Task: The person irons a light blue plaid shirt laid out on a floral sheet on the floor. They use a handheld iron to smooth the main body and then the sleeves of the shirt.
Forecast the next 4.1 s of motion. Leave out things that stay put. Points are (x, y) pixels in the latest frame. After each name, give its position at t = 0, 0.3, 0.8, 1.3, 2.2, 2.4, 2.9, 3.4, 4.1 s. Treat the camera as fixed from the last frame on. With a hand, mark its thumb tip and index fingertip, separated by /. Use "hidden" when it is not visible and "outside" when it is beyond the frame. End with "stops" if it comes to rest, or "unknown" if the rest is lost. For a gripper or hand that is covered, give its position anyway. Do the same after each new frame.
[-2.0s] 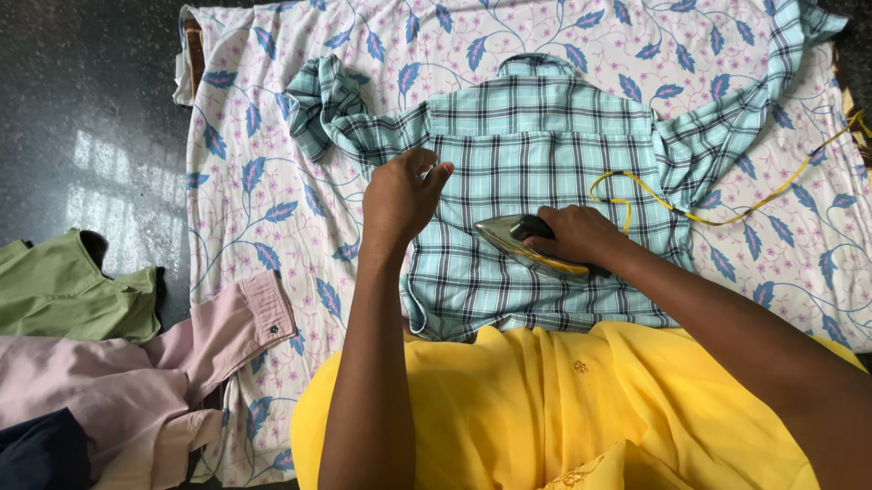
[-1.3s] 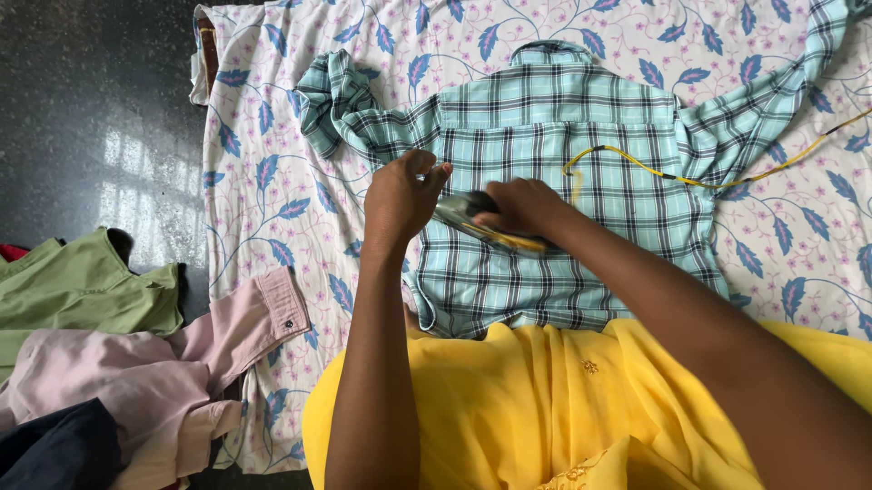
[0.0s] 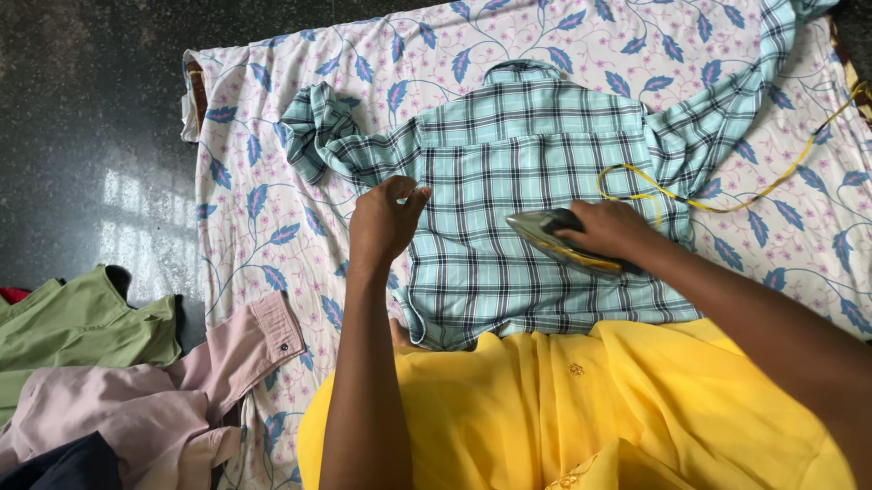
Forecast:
light blue plaid shirt: (538, 195) (538, 195) (520, 211) (546, 208) (451, 225) (441, 226) (465, 258) (431, 252) (437, 243)
black and silver iron with yellow cord: (565, 241) (614, 218) (663, 250) (870, 178) (854, 192) (847, 137) (808, 185) (817, 198) (817, 198)
left hand: (427, 188)/(414, 188) (430, 198)/(417, 195) (407, 205)/(397, 201) (349, 174)/(343, 162) (520, 179)/(499, 179) (502, 181)/(492, 175) (487, 249)/(481, 236) (506, 251)/(491, 247) (456, 224)/(442, 219)
right hand: (557, 232)/(579, 216) (599, 199)/(628, 194) (623, 212)/(650, 211) (812, 152)/(841, 168) (803, 167)/(820, 175) (806, 150)/(829, 146) (800, 200)/(809, 194) (657, 153)/(656, 154) (667, 151)/(658, 153)

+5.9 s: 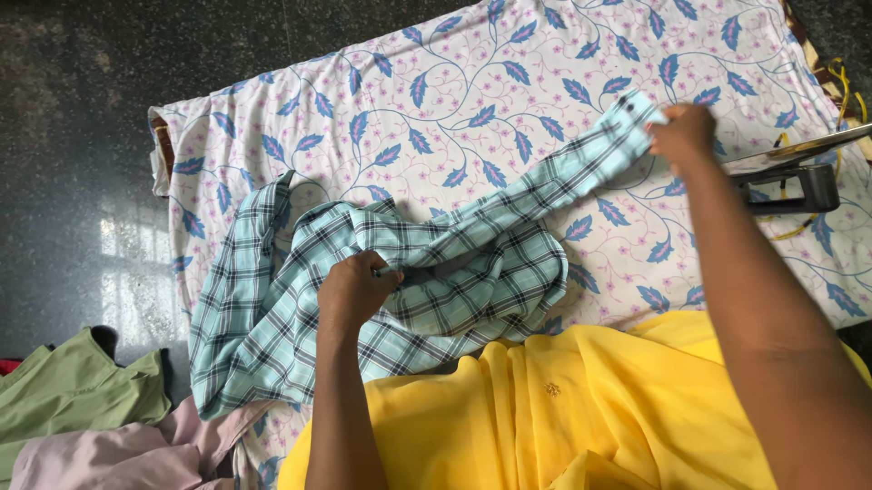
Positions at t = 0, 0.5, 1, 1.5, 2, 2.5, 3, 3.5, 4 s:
light blue plaid shirt: (381, 289) (383, 295) (386, 283) (385, 295) (387, 294) (391, 289) (389, 292) (387, 294) (323, 272)
left hand: (398, 276)/(385, 275) (372, 241)/(362, 238) (324, 249)/(322, 240) (330, 271)/(321, 261) (363, 283)/(356, 272) (368, 285)/(362, 273) (370, 288)/(362, 275) (334, 282)/(322, 273) (67, 237)/(44, 220)
right hand: (650, 124)/(662, 112) outside unknown

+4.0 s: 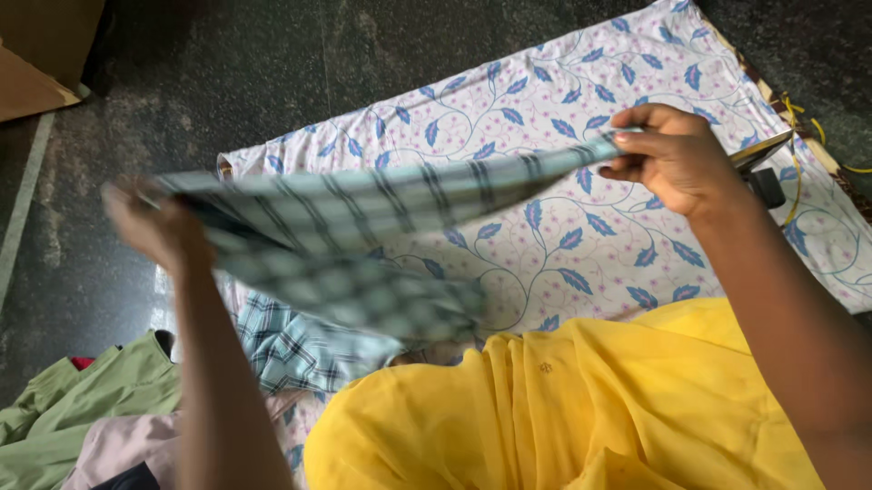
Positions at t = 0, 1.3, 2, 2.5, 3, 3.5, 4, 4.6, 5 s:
light blue plaid shirt: (341, 252) (354, 245) (361, 242) (367, 233) (349, 235) stops
black and silver iron with yellow cord: (759, 173) (759, 173) (759, 173) (759, 173) (723, 162) (678, 199) (550, 223) (517, 242) (512, 233)
left hand: (159, 198)/(146, 185) (413, 254)/(410, 254) (428, 203)/(426, 183) (600, 223)/(596, 195) (628, 200)/(634, 192) (603, 221)/(590, 185) (479, 241)/(449, 217) (398, 202)/(388, 188) (347, 203)/(347, 200)
right hand: (624, 136)/(621, 122) (617, 188)/(613, 181) (650, 202)/(642, 198) (721, 228)/(747, 240) (726, 177)/(734, 178) (663, 192)/(679, 194) (532, 207)/(551, 201) (502, 227)/(522, 221) (497, 219)/(519, 214)

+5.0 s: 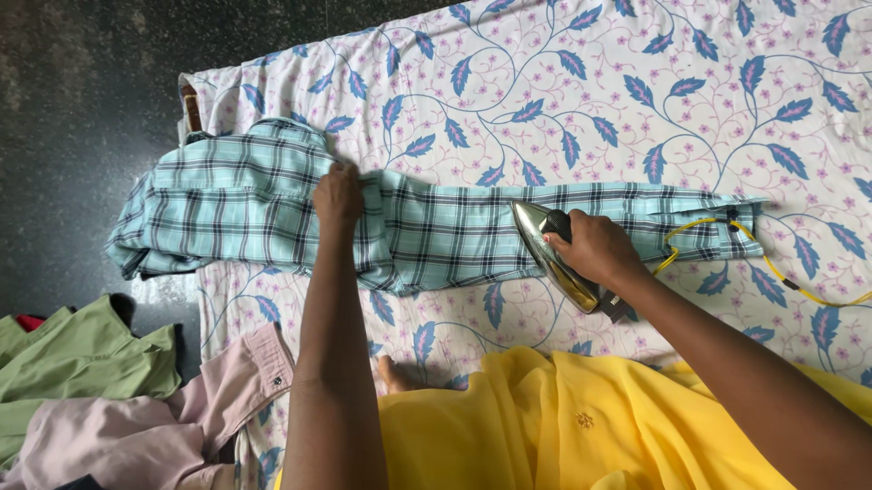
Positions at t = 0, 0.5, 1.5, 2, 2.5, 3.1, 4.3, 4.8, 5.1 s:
black and silver iron with yellow cord: (565, 259) (561, 251) (423, 237) (482, 293) (465, 281) (425, 227) (512, 230) (538, 244) (543, 246)
left hand: (355, 181)/(355, 176) (411, 233)/(381, 178) (388, 261)/(345, 197) (402, 290)/(373, 233) (386, 220)/(400, 211) (361, 198)/(377, 198) (391, 210)/(401, 206) (486, 224)/(492, 214) (471, 242)/(474, 227)
right hand: (547, 236)/(576, 230) (543, 231)/(574, 224) (398, 214)/(421, 205) (456, 284)/(481, 269) (435, 269)/(460, 254) (399, 193)/(418, 189) (490, 204)/(516, 202) (523, 223)/(551, 220) (525, 220)/(553, 218)

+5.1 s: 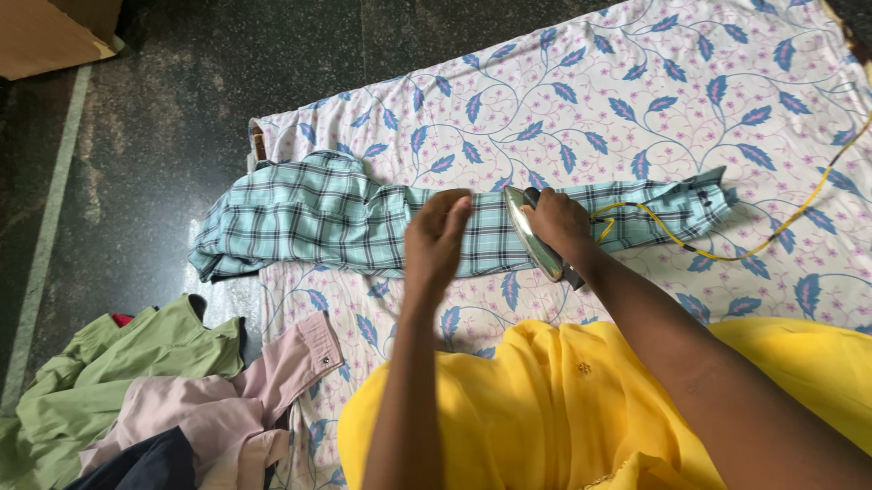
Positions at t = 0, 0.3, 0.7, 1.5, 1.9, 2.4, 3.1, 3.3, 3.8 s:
black and silver iron with yellow cord: (542, 237) (544, 240) (537, 227) (585, 249) (571, 203) (605, 263) (604, 256) (617, 263) (609, 266)
left hand: (463, 203)/(467, 197) (405, 267)/(391, 259) (502, 224)/(464, 201) (517, 259)/(463, 201) (517, 261)/(463, 204) (520, 258)/(465, 201) stops
right hand: (521, 210)/(546, 208) (524, 215)/(548, 211) (520, 198)/(544, 198) (569, 224)/(594, 223) (556, 173)/(581, 176) (581, 241)/(595, 248) (582, 237)/(602, 237) (594, 249)/(615, 251) (605, 238)/(612, 248)

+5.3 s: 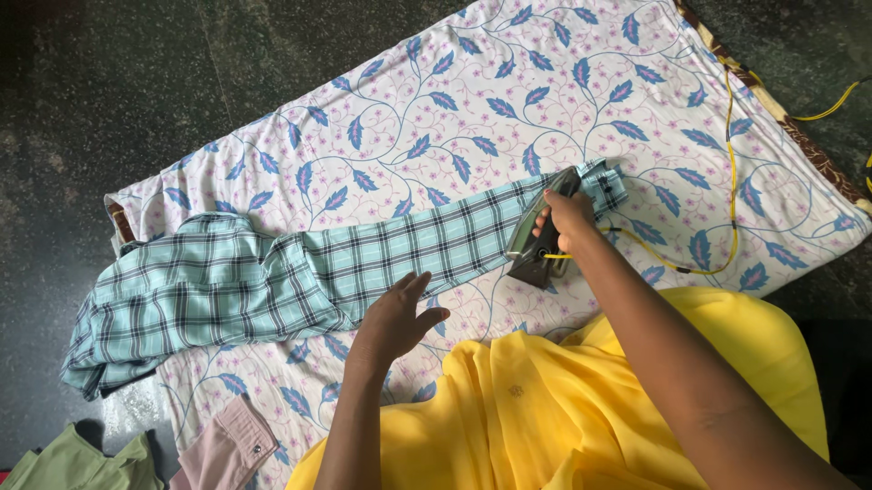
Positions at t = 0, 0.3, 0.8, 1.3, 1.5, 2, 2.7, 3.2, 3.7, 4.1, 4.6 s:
black and silver iron with yellow cord: (542, 227) (539, 241) (537, 201) (499, 237) (466, 214) (456, 293) (414, 280) (356, 253) (440, 323) (593, 269) (712, 204)
left hand: (447, 313)/(425, 273) (445, 314)/(424, 274) (444, 315)/(421, 275) (441, 315)/(418, 275) (440, 318)/(418, 279) (435, 322)/(419, 302) (428, 320)/(417, 320) (417, 313)/(410, 312) (405, 312)/(400, 314) stops
right hand: (547, 190)/(547, 197) (538, 207)/(540, 216) (532, 170)/(540, 187) (482, 211)/(498, 217) (453, 188)/(468, 194) (440, 275)/(456, 267) (395, 264)/(415, 257) (339, 236)/(358, 231) (407, 312)/(406, 305) (604, 282)/(606, 267) (675, 161)/(687, 138)

